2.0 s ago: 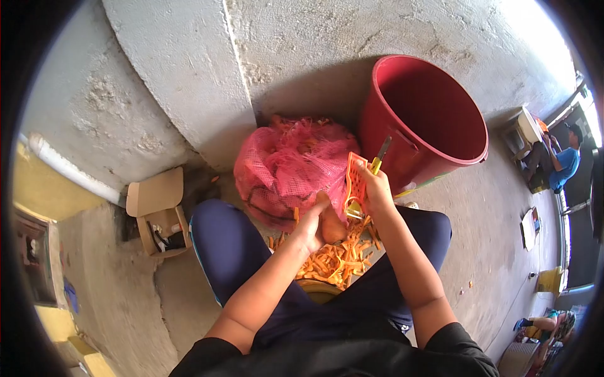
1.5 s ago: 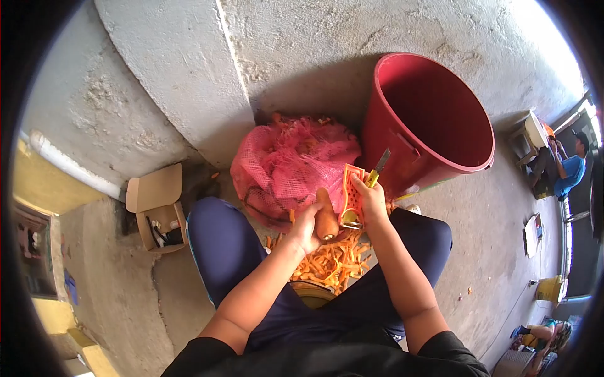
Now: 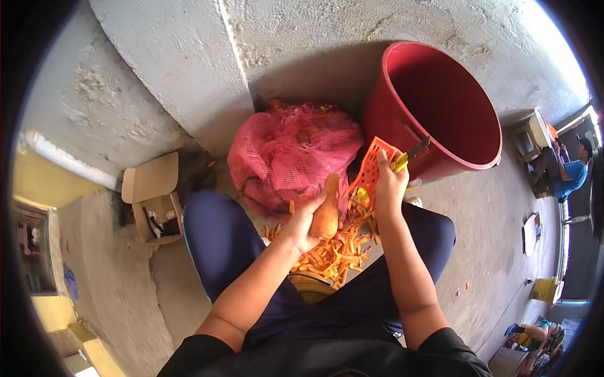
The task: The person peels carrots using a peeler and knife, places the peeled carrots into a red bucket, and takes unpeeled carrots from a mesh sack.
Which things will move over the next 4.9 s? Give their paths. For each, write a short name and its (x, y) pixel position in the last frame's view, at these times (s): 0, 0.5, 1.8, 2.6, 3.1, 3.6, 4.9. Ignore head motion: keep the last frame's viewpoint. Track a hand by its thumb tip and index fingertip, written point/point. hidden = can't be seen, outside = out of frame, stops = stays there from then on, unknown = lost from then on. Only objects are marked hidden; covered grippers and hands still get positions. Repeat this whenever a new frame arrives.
large carrot: (327, 211) (334, 224) (333, 230) (334, 231) (344, 227) (334, 232) (329, 216)
orange plastic grater-peeler: (371, 172) (341, 195) (344, 201) (344, 202) (388, 159) (343, 204) (386, 179)
yellow-handled knife: (408, 157) (376, 173) (378, 183) (384, 186) (420, 149) (384, 187) (425, 169)
left hand: (321, 192)/(338, 198) (324, 193)/(343, 193) (327, 197)/(345, 196) (328, 200)/(345, 200) (338, 210)/(355, 222) (327, 198)/(345, 199) (339, 206)/(341, 201)
right hand: (383, 152)/(382, 150) (349, 173)/(352, 170) (351, 178)/(356, 171) (351, 181)/(358, 173) (402, 141)/(406, 141) (351, 180)/(356, 174) (400, 159)/(398, 157)

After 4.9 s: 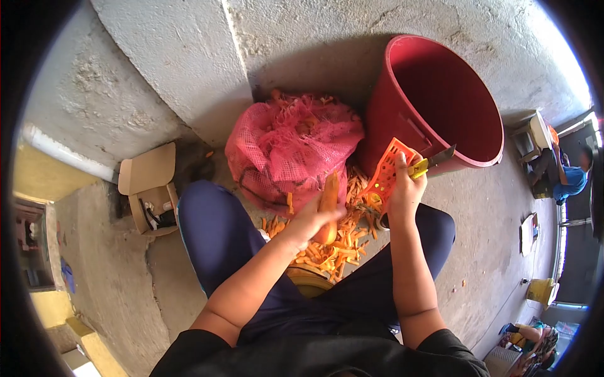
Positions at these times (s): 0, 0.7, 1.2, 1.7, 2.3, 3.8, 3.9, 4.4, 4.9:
large carrot: (327, 209) (330, 230) (332, 230) (329, 211) (328, 213) (332, 225) (332, 230) (327, 210) (329, 226)
orange plastic grater-peeler: (388, 173) (338, 201) (356, 179) (385, 162) (342, 200) (343, 199) (356, 185) (358, 188) (340, 200)
yellow-handled knife: (428, 164) (373, 186) (394, 160) (422, 151) (381, 185) (383, 183) (397, 172) (405, 178) (380, 185)
left hand: (338, 199)/(341, 194) (325, 193)/(344, 194) (328, 197)/(349, 201) (347, 225)/(340, 198) (326, 192)/(343, 193) (330, 196)/(348, 199) (331, 200)/(349, 205) (324, 193)/(342, 199) (327, 197)/(344, 197)
right hand: (402, 153)/(401, 151) (345, 177)/(351, 171) (368, 157)/(370, 155) (401, 143)/(400, 145) (351, 177)/(356, 172) (355, 175)/(360, 169) (370, 164)/(375, 158) (373, 168)/(376, 162) (350, 178)/(356, 172)

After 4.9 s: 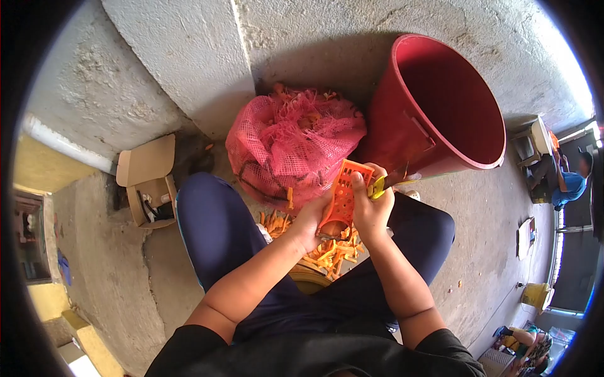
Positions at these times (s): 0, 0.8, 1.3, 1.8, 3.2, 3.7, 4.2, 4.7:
large carrot: (331, 222) (330, 207) (333, 219) (335, 218) (322, 206) (323, 205) (326, 204) (334, 202)
orange plastic grater-peeler: (343, 196) (352, 191) (350, 190) (416, 152) (393, 172) (388, 173) (364, 185) (387, 175)
yellow-handled knife: (384, 183) (396, 178) (393, 175) (456, 152) (432, 167) (425, 167) (405, 175) (425, 167)
left hand: (330, 193)/(347, 194) (327, 188)/(347, 191) (332, 190)/(350, 193) (337, 204)/(352, 210) (321, 195)/(328, 186) (323, 191)/(332, 195) (329, 189)/(338, 188) (336, 206)/(340, 191)
right hand: (355, 174)/(360, 169) (363, 170)/(367, 165) (364, 166)/(369, 161) (437, 138)/(435, 141) (412, 156)/(408, 156) (405, 157)/(402, 156) (380, 166)/(380, 162) (404, 157)/(401, 156)

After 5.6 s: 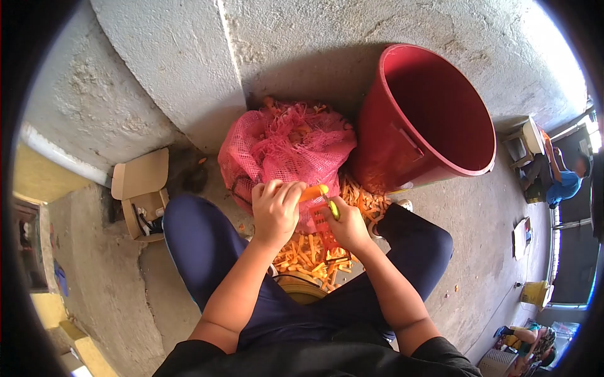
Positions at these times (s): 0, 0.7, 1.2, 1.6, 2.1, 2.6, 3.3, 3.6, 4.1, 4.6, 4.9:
large carrot: (302, 195) (317, 224) (314, 205) (331, 204) (308, 208) (307, 196) (307, 196) (307, 199) (310, 211) (354, 215) (463, 126)
orange plastic grater-peeler: (327, 229) (334, 239) (331, 237) (344, 217) (338, 231) (340, 234) (337, 233) (338, 238) (335, 242) (323, 258) (337, 263)
yellow-handled knife: (330, 204) (334, 204) (328, 194) (359, 179) (339, 198) (338, 199) (330, 202) (328, 206) (327, 209) (334, 214) (339, 216)
left hand: (296, 194)/(302, 184) (311, 220)/(320, 217) (322, 208)/(315, 195) (318, 220)/(321, 203) (312, 198)/(317, 199) (284, 174)/(315, 179) (321, 206)/(312, 186) (318, 212)/(308, 192) (320, 224)/(317, 211) (365, 230)/(362, 202) (461, 145)/(471, 124)
right hand: (325, 212)/(329, 204) (326, 207)/(331, 205) (316, 206)/(307, 207) (344, 189)/(334, 186) (333, 203)/(339, 202) (330, 206)/(337, 205) (329, 210)/(335, 207) (327, 211)/(333, 209) (328, 216)/(332, 210) (330, 234)/(331, 225) (305, 239)/(301, 230)

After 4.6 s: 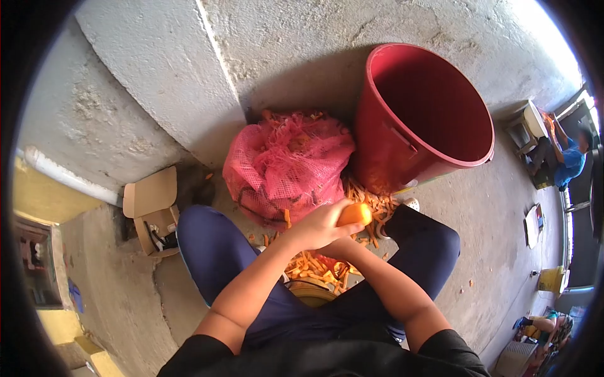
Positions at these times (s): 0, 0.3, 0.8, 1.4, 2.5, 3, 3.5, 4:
large carrot: (350, 216) (448, 117) hidden hidden hidden hidden hidden hidden
short tapered carrot: hidden hidden hidden hidden hidden (279, 175) (311, 233) (311, 244)
orange plastic grater-peeler: (328, 261) (343, 265) (363, 246) (369, 254) (356, 248) (360, 244) (351, 216) (317, 216)
yellow-handled knife: (335, 217) (340, 219) (347, 223) (358, 232) (341, 227) (349, 212) (375, 190) (347, 187)
left hand: (361, 229)/(357, 203) (449, 136)/(457, 114) (294, 158)/(294, 156) (272, 190)/(272, 189) (270, 166)/(270, 160) (275, 183)/(284, 172) (306, 220)/(320, 213) (304, 221)/(322, 231)
right hand: (333, 237)/(333, 228) (310, 243)/(306, 236) (356, 231)/(357, 226) (360, 237)/(363, 231) (348, 233)/(349, 224) (346, 220)/(350, 217) (354, 192)/(348, 196) (327, 183)/(327, 187)

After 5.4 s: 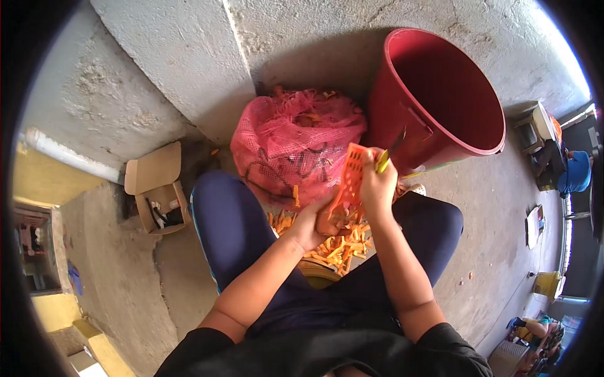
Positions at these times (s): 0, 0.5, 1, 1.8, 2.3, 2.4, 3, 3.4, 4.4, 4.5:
orange plastic grater-peeler: (351, 181) (338, 196) (346, 189) (342, 193) (378, 160) (376, 160) (340, 194) (386, 158) (383, 157) (370, 169)
yellow-handled knife: (387, 156) (369, 167) (382, 165) (384, 169) (409, 147) (411, 147) (374, 168) (425, 144) (421, 144) (410, 152)
right hand: (369, 148)/(365, 154) (355, 160)/(356, 163) (362, 158)/(361, 160) (361, 160)/(360, 163) (393, 138)/(390, 145) (393, 139)/(389, 145) (354, 161)/(352, 167) (406, 137)/(398, 140) (402, 137)/(397, 142) (390, 144)/(385, 147)

